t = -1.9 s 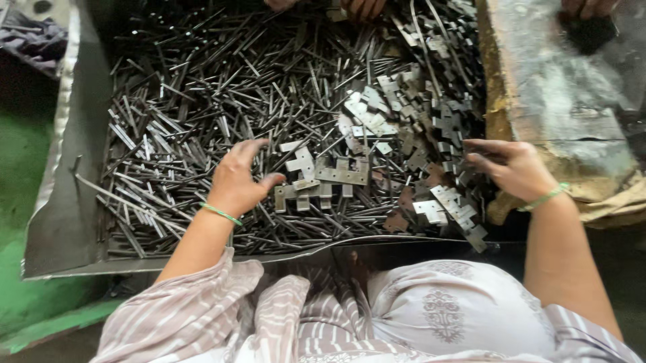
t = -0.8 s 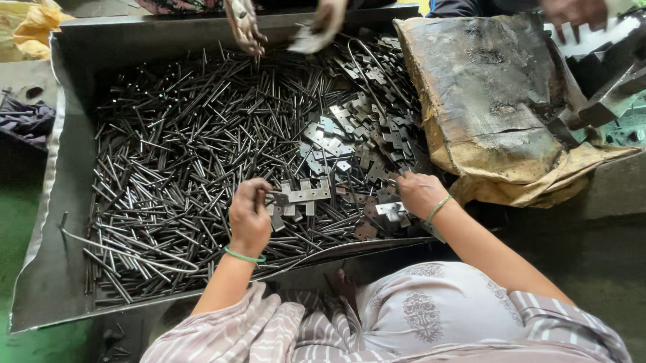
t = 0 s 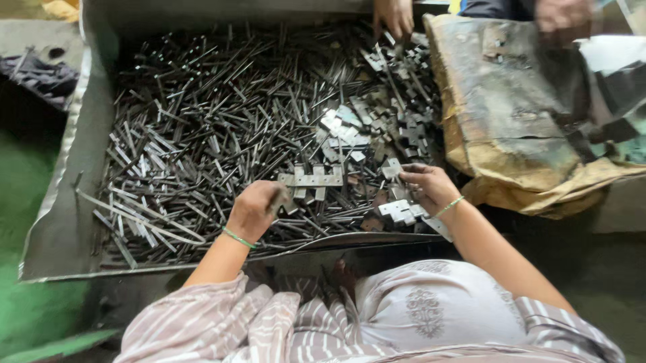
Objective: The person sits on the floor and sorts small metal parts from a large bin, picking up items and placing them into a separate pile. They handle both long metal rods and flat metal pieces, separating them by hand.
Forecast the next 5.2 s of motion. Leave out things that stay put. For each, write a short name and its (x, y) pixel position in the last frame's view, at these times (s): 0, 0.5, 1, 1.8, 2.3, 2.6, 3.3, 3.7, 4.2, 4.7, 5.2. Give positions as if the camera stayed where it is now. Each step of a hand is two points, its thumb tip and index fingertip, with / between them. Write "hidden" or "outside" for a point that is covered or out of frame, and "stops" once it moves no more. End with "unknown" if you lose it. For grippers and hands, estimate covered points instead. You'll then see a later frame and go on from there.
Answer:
notched steel hinge leaf: (281, 200) (317, 187) (544, 108) (540, 126) (540, 126) hidden hidden hidden hidden hidden hidden
notched steel hinge leaf: (395, 174) (325, 186) (549, 110) (550, 123) (550, 123) hidden hidden hidden hidden hidden hidden
notched steel hinge leaf: (318, 177) (320, 176) (322, 174) (213, 156) (286, 160) (283, 163) (356, 193) (507, 115) (537, 136) stops
notched steel hinge leaf: hidden hidden hidden (387, 204) (400, 198) (411, 182) (362, 192) (509, 115) (542, 133) stops
notched steel hinge leaf: hidden hidden hidden (305, 192) (305, 192) (305, 192) (305, 192) (295, 185) (328, 181) (346, 185) (319, 194)
rusty notched hinge leaf: hidden hidden hidden hidden hidden hidden hidden hidden (413, 189) (408, 192) (412, 175)
left hand: (275, 194)/(277, 190) (301, 170)/(321, 169) (324, 193)/(325, 183) (246, 169)/(231, 114) (276, 164)/(275, 165) (274, 160)/(275, 161) (344, 176)/(364, 175) (341, 224)/(330, 187) (328, 184)/(331, 179) (333, 186)/(335, 174) (330, 176)/(331, 172)
right hand: (402, 177)/(398, 168) (340, 198)/(324, 164) (532, 131)/(548, 97) (406, 218)/(394, 203) (409, 187)/(405, 178) (415, 164)/(410, 162) (375, 202)/(359, 170) (480, 130)/(482, 115) (413, 188)/(417, 178) (418, 200)/(410, 185) (410, 183)/(404, 161)

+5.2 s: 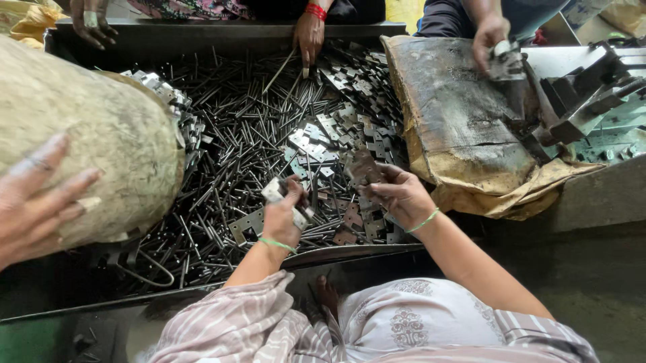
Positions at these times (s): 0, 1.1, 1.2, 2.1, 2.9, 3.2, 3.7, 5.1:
notched steel hinge leaf: (287, 202) (457, 133) (457, 133) (457, 133) (457, 133) (457, 133) hidden hidden
rusty notched hinge leaf: (364, 175) (471, 133) (471, 133) (471, 133) (471, 133) (471, 133) hidden hidden
notched steel hinge leaf: (247, 226) (268, 202) (270, 200) (240, 203) (301, 189) (343, 160) (452, 121) (446, 117)
notched steel hinge leaf: hidden hidden (363, 184) (368, 164) (312, 198) (348, 167) (461, 124) (458, 117)
notched steel hinge leaf: hidden hidden hidden hidden hidden hidden (248, 225) (217, 182)
left hand: (300, 184)/(301, 180) (261, 221)/(261, 206) (270, 215)/(271, 196) (251, 191)/(257, 191) (200, 211)/(176, 185) (147, 214)/(148, 210) (252, 224)/(254, 205) (248, 179)/(246, 176)
right hand: (373, 186)/(367, 165) (404, 160)/(404, 151) (368, 187)/(377, 179) (372, 153)/(369, 148) (336, 200)/(325, 181) (364, 173)/(357, 150) (439, 131)/(447, 106) (351, 201)/(343, 182)

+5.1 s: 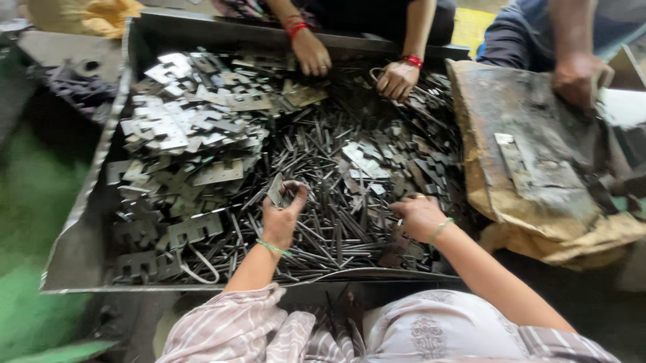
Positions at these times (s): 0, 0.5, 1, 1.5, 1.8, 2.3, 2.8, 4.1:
notched steel hinge leaf: (281, 192) (341, 211) (587, 157) (550, 162) stops
notched steel hinge leaf: (402, 210) (353, 216) (596, 164) (563, 164) stops
notched steel hinge leaf: hidden hidden (238, 169) (241, 187) (307, 237) (280, 227) (241, 212) (295, 220)
notched steel hinge leaf: hidden hidden hidden hidden hidden hidden (388, 204) (382, 190)
left hand: (306, 191)/(304, 188) (333, 193)/(348, 194) (245, 190)/(228, 162) (245, 191)/(243, 184) (317, 234)/(318, 221) (372, 215)/(367, 203) (232, 193)/(249, 169) (305, 206)/(309, 195)
right hand: (399, 225)/(392, 205) (353, 221)/(342, 196) (571, 161)/(579, 140) (419, 181)/(417, 167) (412, 177)/(409, 172) (392, 167)/(392, 163) (388, 210)/(383, 198) (381, 207)/(381, 197)

